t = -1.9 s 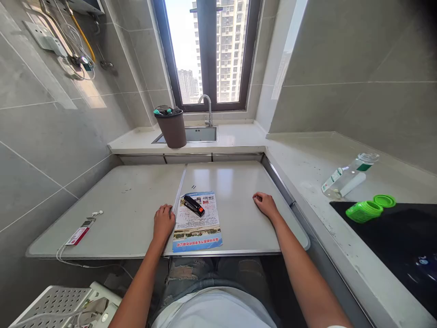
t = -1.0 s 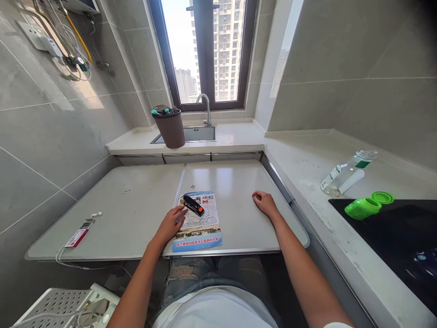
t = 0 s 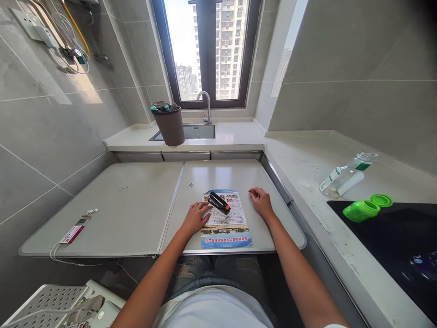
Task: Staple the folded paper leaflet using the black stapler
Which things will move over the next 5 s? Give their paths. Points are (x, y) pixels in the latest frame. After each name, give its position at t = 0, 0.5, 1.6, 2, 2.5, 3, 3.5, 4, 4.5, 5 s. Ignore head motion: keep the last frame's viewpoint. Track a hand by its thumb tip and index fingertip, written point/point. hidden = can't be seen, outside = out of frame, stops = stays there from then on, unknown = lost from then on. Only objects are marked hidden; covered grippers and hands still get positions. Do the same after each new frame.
left hand: (209, 214)/(213, 207) (208, 213)/(209, 202) (207, 212)/(209, 207) (207, 212)/(209, 208) (206, 212)/(208, 207) (206, 211)/(207, 208) (203, 206)/(203, 205) (200, 203)/(200, 202) stops
right hand: (251, 193)/(248, 193) (223, 212)/(219, 198) (229, 201)/(228, 207) (229, 201)/(228, 208) (228, 202)/(228, 209) (225, 203)/(224, 203) (221, 212)/(219, 206) (226, 210)/(214, 202) (225, 208)/(211, 204) (225, 206)/(219, 198)

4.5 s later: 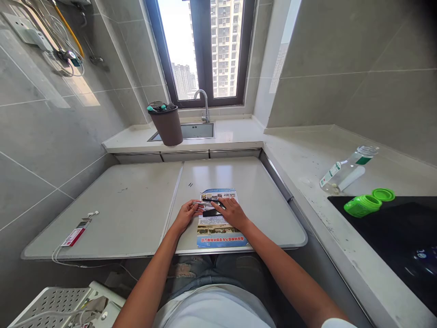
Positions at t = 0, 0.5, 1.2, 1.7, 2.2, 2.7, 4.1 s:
left hand: (199, 204)/(201, 202) (198, 203)/(200, 203) (207, 213)/(210, 209) (208, 215)/(210, 213) (210, 220)/(212, 219) (211, 221)/(208, 227) (209, 221)/(212, 213)
right hand: (224, 207)/(210, 203) (224, 205)/(218, 197) (219, 208)/(223, 206) (218, 208)/(220, 204) (212, 225)/(206, 225) (212, 221)/(207, 222) (215, 217)/(210, 218)

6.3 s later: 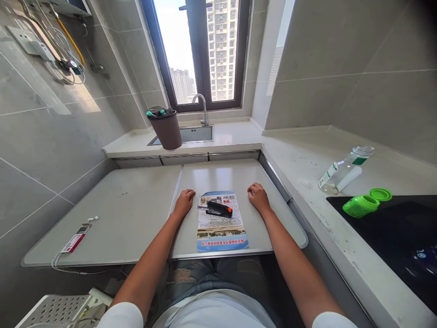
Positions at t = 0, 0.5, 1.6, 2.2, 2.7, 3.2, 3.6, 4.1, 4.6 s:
black stapler with orange tip: (218, 210) (218, 210) (218, 209) (219, 208) (224, 205) (227, 206) (223, 211) (221, 215) (218, 218)
left hand: (193, 195)/(197, 194) (191, 204)/(193, 204) (199, 208)/(204, 207) (201, 209)/(205, 207) (205, 212)/(208, 211) (207, 217)/(211, 215) (208, 218)/(211, 219) (210, 220)/(210, 213) (210, 221)/(216, 212)
right hand: (251, 191)/(247, 193) (246, 192)/(242, 194) (222, 215)/(216, 203) (222, 215)/(216, 202) (226, 206)/(223, 199) (228, 206)/(225, 200) (225, 210)/(221, 204) (223, 215)/(218, 208) (221, 221)/(215, 212)

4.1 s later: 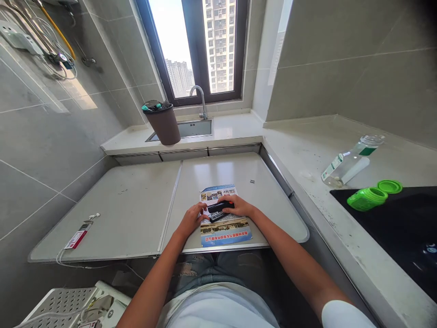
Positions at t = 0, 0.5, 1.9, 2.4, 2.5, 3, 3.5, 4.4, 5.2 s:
black stapler with orange tip: (220, 210) (217, 214) (234, 194) (230, 205) (229, 205) (229, 202) (227, 202) (237, 199) (234, 207)
folded printed paper leaflet: (224, 217) (224, 217) (210, 204) (212, 206) (212, 206) (212, 206) (211, 206) (213, 208) (197, 210)
left hand: (209, 215)/(210, 208) (209, 216)/(215, 207) (199, 205)/(201, 201) (200, 206)/(201, 203) (200, 207)/(201, 203) (201, 207)/(201, 204) (201, 207)/(201, 204) (199, 207)/(203, 204) (208, 215)/(207, 204)
right hand: (222, 211)/(217, 203) (220, 216)/(214, 208) (232, 198)/(230, 191) (228, 211)/(222, 203) (228, 210)/(224, 204) (227, 207)/(222, 201) (220, 206)/(222, 205) (228, 202)/(233, 202) (234, 211)/(234, 207)

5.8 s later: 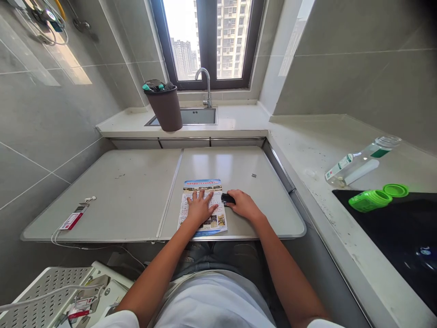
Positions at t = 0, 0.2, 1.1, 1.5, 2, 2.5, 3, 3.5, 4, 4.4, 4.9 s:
black stapler with orange tip: (230, 199) (229, 198) (234, 199) (235, 199) (230, 198) (226, 184) (209, 194) (228, 193) (256, 191) (262, 191) (250, 188)
folded printed paper leaflet: (203, 208) (203, 207) (202, 209) (202, 209) (202, 209) (202, 209) (205, 211) (217, 210) (249, 209) (255, 207) (253, 207)
left hand: (216, 204)/(213, 192) (217, 206)/(217, 194) (217, 207)/(214, 194) (217, 207)/(214, 194) (217, 208)/(215, 193) (209, 198)/(206, 191) (191, 193)/(193, 193) (207, 208)/(213, 202) stops
right hand: (228, 203)/(228, 199) (224, 203)/(224, 197) (217, 195)/(220, 195) (218, 196)/(220, 194) (227, 202)/(228, 197) (225, 187)/(228, 186) (209, 197)/(211, 194) (227, 196)/(228, 193) (255, 197)/(252, 189) (261, 196)/(259, 189) (249, 192)/(248, 185)

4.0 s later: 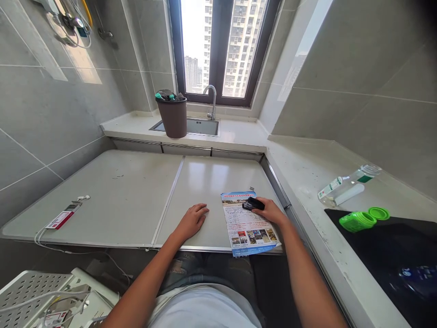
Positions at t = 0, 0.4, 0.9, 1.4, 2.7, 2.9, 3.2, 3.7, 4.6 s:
black stapler with orange tip: (254, 204) (260, 205) (249, 200) (251, 205) (251, 205) (251, 205) (251, 205) (240, 202) (188, 200)
folded printed paper leaflet: (247, 221) (252, 220) (251, 220) (251, 220) (251, 220) (251, 220) (251, 220) (236, 218) (186, 216)
left hand: (204, 216)/(210, 211) (204, 216)/(210, 211) (204, 216)/(210, 211) (204, 216)/(210, 211) (204, 216)/(210, 211) (204, 216)/(210, 211) (204, 216)/(210, 211) (187, 205)/(190, 200) (161, 194)/(157, 188)
right hand: (253, 210)/(250, 202) (258, 210)/(257, 202) (247, 205)/(246, 198) (270, 193)/(270, 201) (260, 200)/(257, 198) (259, 199)/(256, 195) (256, 195)/(254, 187) (245, 198)/(238, 187) (195, 193)/(185, 185)

